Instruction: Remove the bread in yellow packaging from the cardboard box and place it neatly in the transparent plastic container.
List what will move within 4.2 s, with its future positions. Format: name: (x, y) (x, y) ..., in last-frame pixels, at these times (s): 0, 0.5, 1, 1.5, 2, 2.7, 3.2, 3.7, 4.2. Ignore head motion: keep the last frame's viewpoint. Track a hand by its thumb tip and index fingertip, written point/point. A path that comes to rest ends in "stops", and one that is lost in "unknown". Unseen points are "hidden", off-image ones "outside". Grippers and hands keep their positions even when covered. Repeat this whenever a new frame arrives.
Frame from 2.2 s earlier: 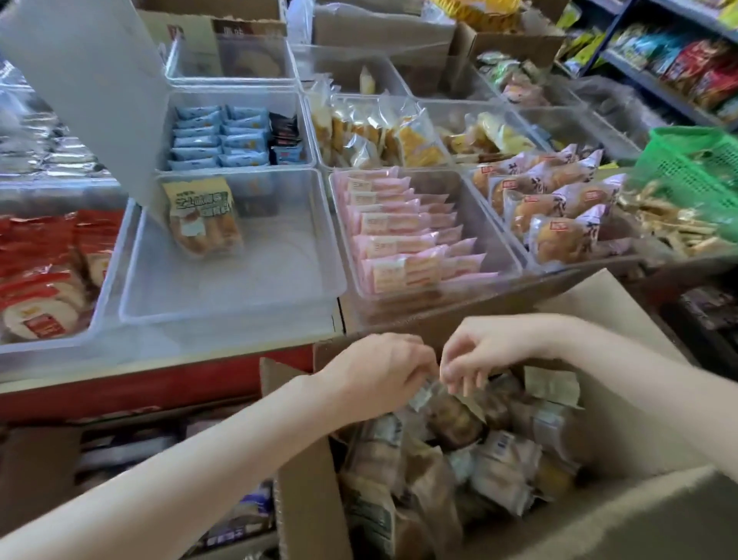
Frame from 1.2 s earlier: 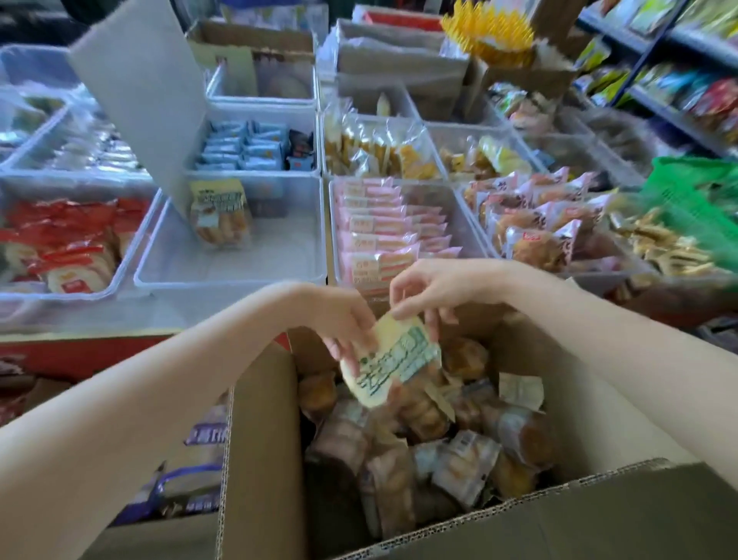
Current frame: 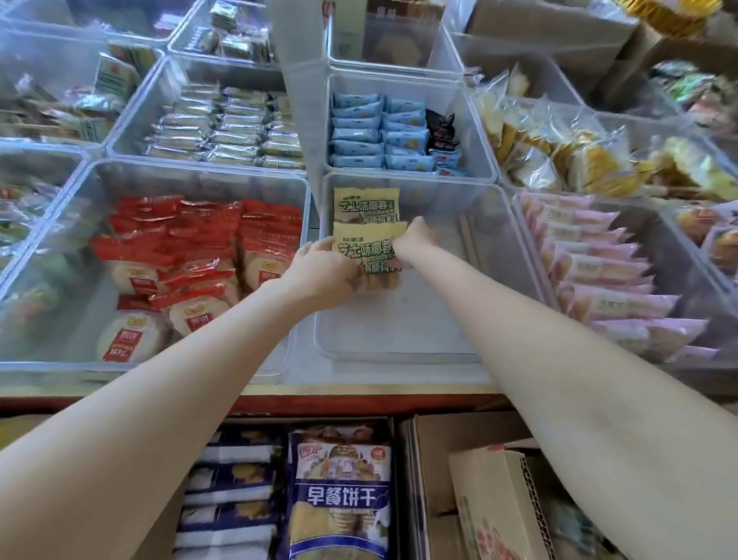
yellow bread packet: (638, 486) (638, 486) (638, 486) (638, 486) (675, 513) outside (482, 250) (429, 186) (376, 291)
left hand: (351, 277)/(357, 269) (347, 263)/(348, 251) (420, 275)/(429, 260) (720, 547)/(729, 547) (665, 559)/(631, 490) outside (412, 197)/(450, 206) (318, 207)/(310, 190) (329, 281)/(353, 266)
right hand: (397, 236)/(410, 226) (388, 267)/(395, 255) (451, 263)/(434, 261) (687, 525)/(689, 531) (669, 484)/(681, 495) outside (563, 123)/(548, 156) (455, 169)/(466, 166) (390, 257)/(389, 266)

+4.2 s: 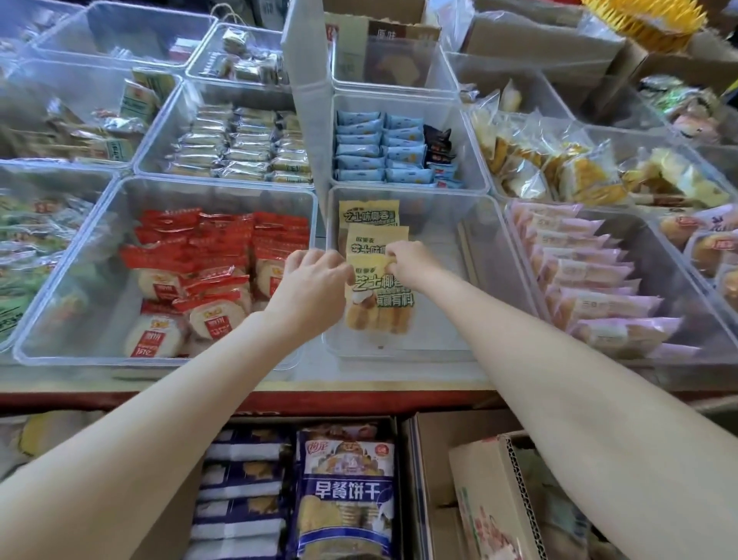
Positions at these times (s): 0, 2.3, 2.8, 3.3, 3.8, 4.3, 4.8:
yellow bread packet: (378, 294) hidden (377, 286) (377, 286) (377, 286) (380, 281) (363, 266)
yellow bread packet: hidden hidden (454, 258) (375, 314) (371, 319) (362, 322) (384, 315)
right hand: (391, 264)/(390, 272) outside (478, 239)/(488, 238) (396, 309)/(402, 310) (393, 332)/(367, 292) (390, 320)/(373, 305) (681, 419)/(685, 441)

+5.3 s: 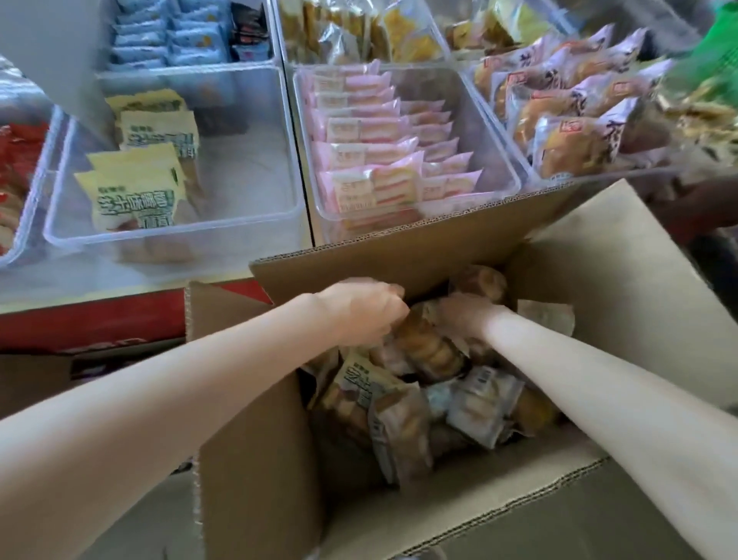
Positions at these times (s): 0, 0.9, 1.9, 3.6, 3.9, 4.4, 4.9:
yellow bread packet: (429, 343) (323, 109) (225, 127) (233, 120) stops
yellow bread packet: (483, 405) (483, 405) hidden (463, 406) (469, 394) (494, 316) (191, 78)
left hand: (395, 317)/(401, 314) (289, 36)/(278, 41) (190, 149)/(204, 160) (433, 355)/(429, 359) (435, 354)/(424, 356) (457, 233)/(444, 232) outside
right hand: (432, 322)/(436, 322) (352, 40)/(350, 29) (236, 96)/(237, 101) (483, 389)/(462, 385) (462, 352)/(472, 360) (487, 206)/(482, 212) outside/(223, 19)

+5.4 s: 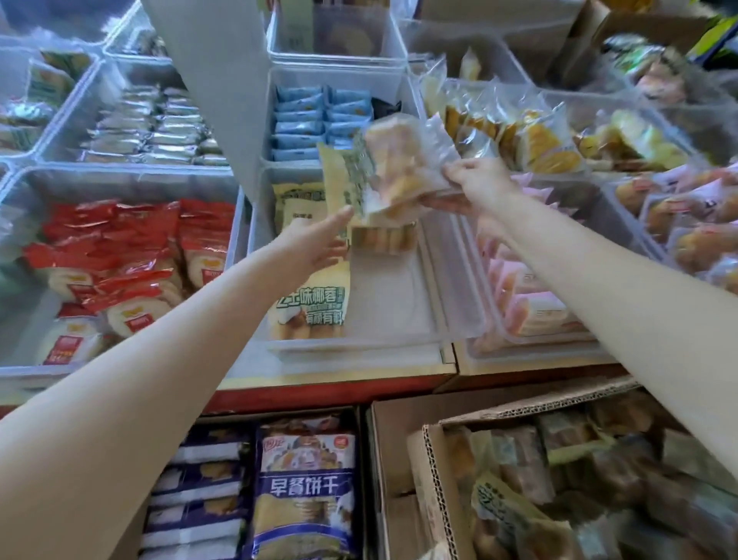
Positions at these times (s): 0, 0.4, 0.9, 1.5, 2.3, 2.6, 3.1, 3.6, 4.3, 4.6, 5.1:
yellow bread packet: (386, 171) (355, 124) (396, 213) (396, 250) (395, 241) stops
yellow bread packet: (625, 412) (625, 412) hidden hidden (623, 415) (609, 408) (633, 415) (649, 422) (732, 262) (515, 154) (408, 258)
left hand: (353, 216)/(347, 234) (308, 115)/(325, 120) (355, 176)/(367, 183) (340, 235)/(352, 225) (634, 470)/(625, 472) (626, 464)/(616, 470) (654, 446)/(639, 450) (672, 448)/(657, 407) outside/(691, 183) (455, 169)/(453, 187) (398, 228)/(392, 235)
right hand: (440, 174)/(437, 177) (405, 158)/(407, 167) (419, 170)/(432, 181) (418, 218)/(412, 192) (663, 457)/(633, 424) (644, 406)/(612, 384) (690, 399)/(663, 392) (675, 411)/(659, 401) outside (598, 105)/(624, 98) (417, 224)/(416, 210)

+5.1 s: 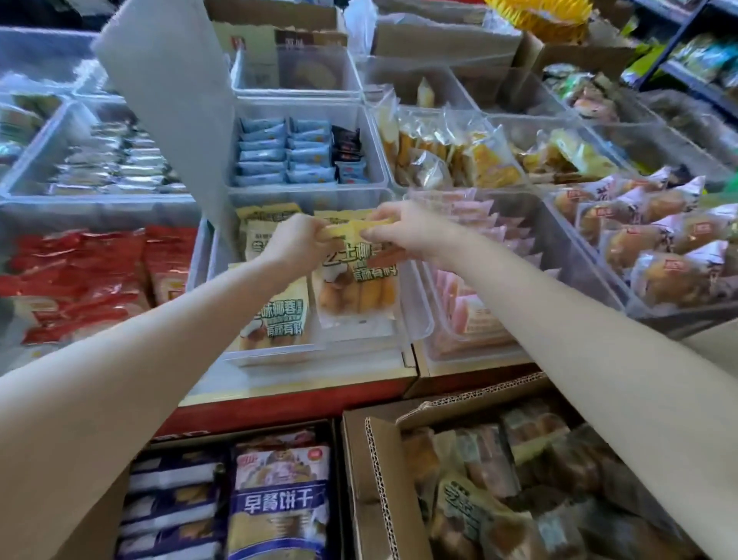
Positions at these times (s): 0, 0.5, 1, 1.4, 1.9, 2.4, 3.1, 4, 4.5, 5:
yellow bread packet: (356, 268) (363, 303) (361, 293) (361, 293) (361, 293) (361, 293) (361, 293) (361, 293) (354, 278) (361, 288)
yellow bread packet: (645, 487) (645, 487) (645, 487) (649, 487) (624, 483) (648, 421) (412, 220) (373, 312) (355, 320) (358, 318)
left hand: (343, 240)/(337, 247) (310, 261)/(327, 255) (610, 304)/(646, 314) (633, 431)/(636, 438) (670, 490)/(618, 443) (680, 404)/(656, 393) (413, 169)/(409, 176) (327, 272)/(342, 261) (333, 257)/(331, 263) (352, 248)/(367, 246)
right hand: (361, 236)/(362, 224) (383, 268)/(381, 258) (654, 286)/(639, 305) (659, 447)/(654, 441) (642, 451)/(626, 448) (688, 367)/(673, 388) (438, 195)/(455, 183) (391, 287)/(384, 302) (353, 296)/(361, 300) (375, 298)/(373, 303)

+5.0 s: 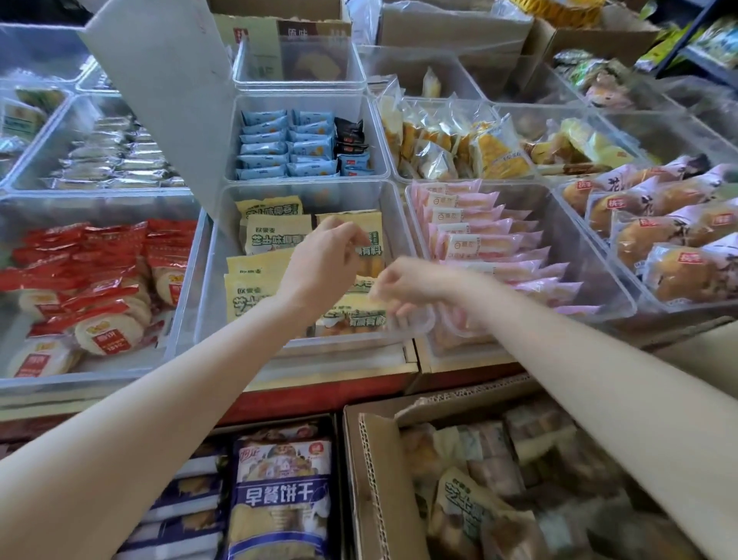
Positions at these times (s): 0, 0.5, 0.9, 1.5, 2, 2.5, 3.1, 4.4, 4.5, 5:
yellow bread packet: outside outside outside outside (563, 519) (713, 368) (541, 258) (285, 171) (291, 169) (282, 161)
left hand: (348, 240)/(363, 238) (595, 442)/(600, 438) (517, 502)/(501, 504) (510, 525)/(495, 526) (521, 525)/(514, 464) (626, 383)/(608, 343) (492, 177)/(486, 193) (240, 235)/(258, 233) (253, 234)/(266, 219) (252, 233)/(262, 224)
right hand: (372, 291)/(371, 296) (596, 462)/(593, 475) outside/(487, 512) outside/(539, 546) (577, 503)/(580, 508) (737, 277)/outside (651, 179)/(625, 137) (297, 158)/(304, 167) (307, 156)/(310, 170) (300, 147)/(298, 157)

